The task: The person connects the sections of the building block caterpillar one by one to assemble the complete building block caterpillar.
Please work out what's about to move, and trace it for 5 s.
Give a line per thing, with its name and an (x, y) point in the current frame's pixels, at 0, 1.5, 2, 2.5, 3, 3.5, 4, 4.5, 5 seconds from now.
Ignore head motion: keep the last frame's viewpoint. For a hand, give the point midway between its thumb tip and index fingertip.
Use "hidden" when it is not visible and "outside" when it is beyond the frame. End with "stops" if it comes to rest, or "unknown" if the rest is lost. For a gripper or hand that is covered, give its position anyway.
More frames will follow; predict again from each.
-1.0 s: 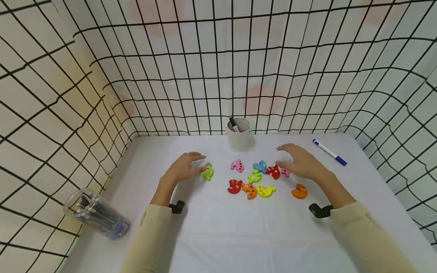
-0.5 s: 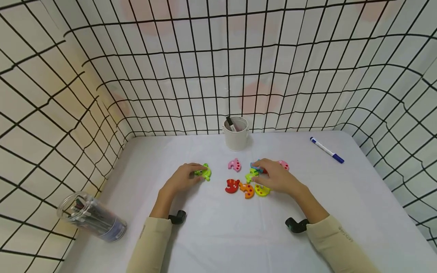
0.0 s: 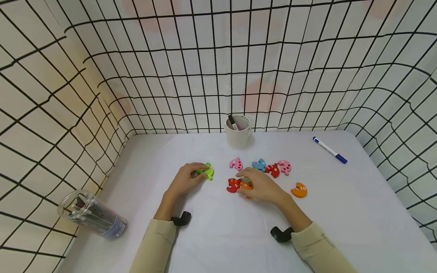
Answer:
red caterpillar block: (234, 185) (221, 179) (221, 180) (221, 181) (220, 181) (217, 182) stops
orange spotted caterpillar block: (247, 186) (247, 186) (247, 186) (247, 186) (247, 186) (249, 188) (247, 190) (238, 185) (226, 183)
left hand: (211, 171) (216, 173) stops
right hand: (240, 184) (221, 179) (221, 181) (223, 181) (241, 181) (247, 191) (246, 192) (237, 185) (225, 184)

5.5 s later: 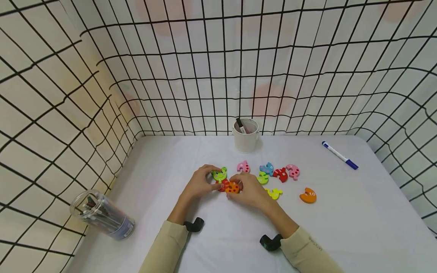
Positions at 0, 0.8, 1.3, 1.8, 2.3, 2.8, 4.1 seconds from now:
pink spotted caterpillar block: (244, 167) (244, 167) (244, 167) (244, 169) (245, 172) (244, 171) (236, 180)
right hand: (231, 188) (231, 189) (244, 174) (247, 170) (248, 175) (246, 172) (237, 182)

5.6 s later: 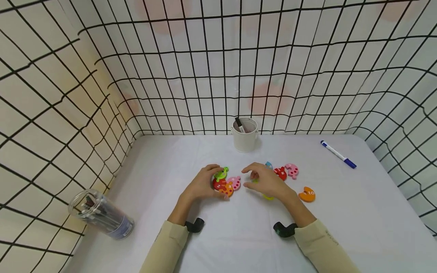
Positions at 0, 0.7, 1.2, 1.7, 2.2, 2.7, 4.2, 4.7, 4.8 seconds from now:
lime green caterpillar block: hidden (261, 180) (259, 179) (254, 179) (253, 177) (245, 175) (241, 177) stops
right hand: (246, 179) (264, 179) (259, 180) (256, 181) (255, 179) (248, 177) (251, 174) (268, 167) (268, 166)

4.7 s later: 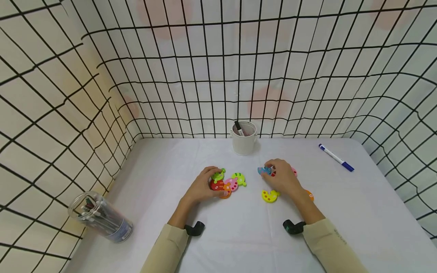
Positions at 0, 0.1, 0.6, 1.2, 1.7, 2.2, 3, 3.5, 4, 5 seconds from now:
blue caterpillar block: (265, 171) (265, 170) (265, 171) (266, 168) (264, 174) (253, 179) (247, 182) stops
right hand: (266, 169) (267, 169) (266, 169) (267, 167) (263, 173) (253, 179) (247, 182) (246, 184) (260, 180) (271, 192)

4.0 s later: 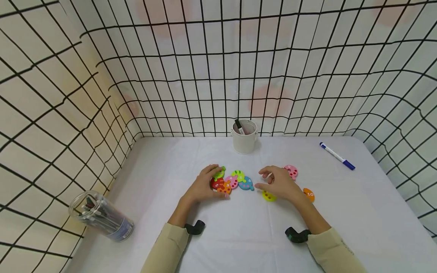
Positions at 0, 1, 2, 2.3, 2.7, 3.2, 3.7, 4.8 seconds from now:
yellow caterpillar block: (269, 196) (271, 191) (268, 188) (264, 187) (256, 185) (253, 185) (253, 186) (249, 186)
right hand: (260, 179) (272, 190) (269, 187) (264, 186) (256, 184) (253, 186) (252, 187) (280, 181)

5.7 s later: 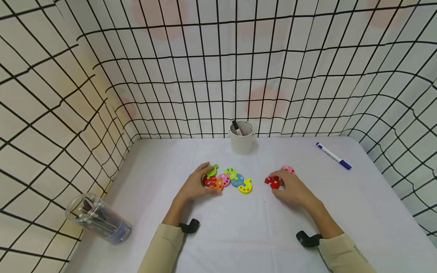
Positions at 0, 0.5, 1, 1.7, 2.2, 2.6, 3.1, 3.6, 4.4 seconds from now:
red caterpillar block: (273, 182) (270, 179) (260, 175) (251, 178) (251, 179) (250, 179) (252, 179) (252, 179) hidden
right hand: (273, 184) (270, 180) (261, 177) (252, 179) (252, 181) (256, 179) (279, 173) (288, 172) (290, 173)

